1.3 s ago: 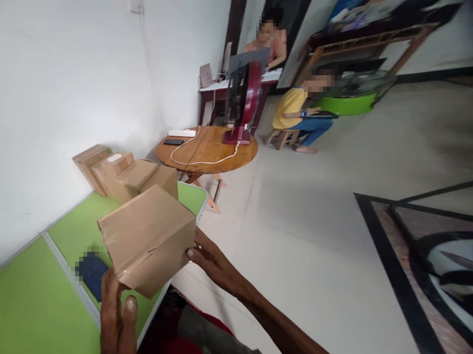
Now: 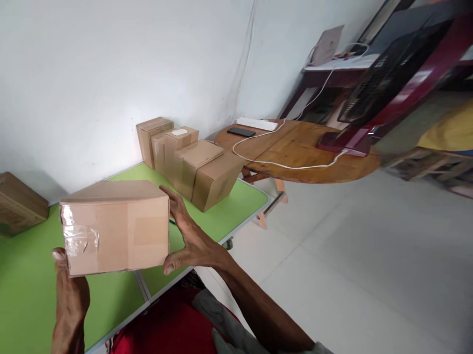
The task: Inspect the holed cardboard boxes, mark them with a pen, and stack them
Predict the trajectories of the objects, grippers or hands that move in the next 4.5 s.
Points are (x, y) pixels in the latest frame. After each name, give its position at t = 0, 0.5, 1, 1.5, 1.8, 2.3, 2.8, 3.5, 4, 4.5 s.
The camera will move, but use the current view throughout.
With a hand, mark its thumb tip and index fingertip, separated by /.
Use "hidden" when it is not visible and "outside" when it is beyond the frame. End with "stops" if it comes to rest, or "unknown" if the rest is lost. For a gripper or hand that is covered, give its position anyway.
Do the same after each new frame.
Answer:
taped cardboard box with a small corner hole: (116, 228) (106, 230) (104, 273) (108, 273) (106, 271) (106, 265) stops
black and clear pen: (163, 218) (163, 218) (163, 218) (163, 218) (163, 218) (163, 218) (164, 201) (146, 234) (166, 190) (159, 209)
right hand: (159, 286)/(151, 190) (131, 250)/(138, 204) (117, 273)/(123, 230) (102, 240)/(111, 221) (92, 260)/(109, 223) (117, 232)/(120, 216) (157, 211)/(159, 217) (119, 236)/(116, 237) (156, 204)/(154, 204) (157, 223)/(161, 217)

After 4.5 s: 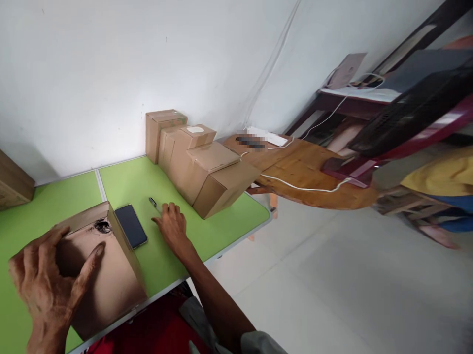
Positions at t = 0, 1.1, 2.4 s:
black and clear pen: (157, 206) (168, 209) (168, 209)
black smartphone: (132, 225) (135, 236) (147, 223)
right hand: (153, 221)/(157, 215) (134, 260)/(129, 236) (156, 214)/(153, 229)

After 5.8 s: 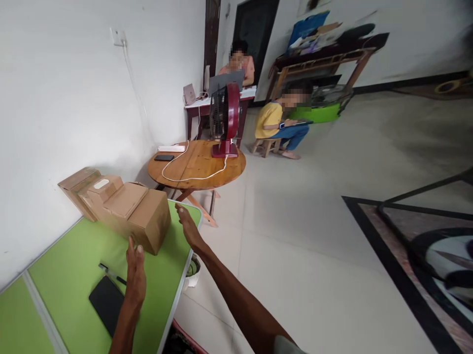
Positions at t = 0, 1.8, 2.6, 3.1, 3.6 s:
printed cardboard box with a large hole: (150, 221) outside outside outside outside
black and clear pen: (113, 273) (113, 273) (113, 273) (113, 273) (117, 283)
left hand: (141, 245)/(132, 233) outside unknown
right hand: (179, 211)/(168, 207) outside/(53, 344) outside/(54, 320) outside/(54, 316) (126, 285)/(123, 286)

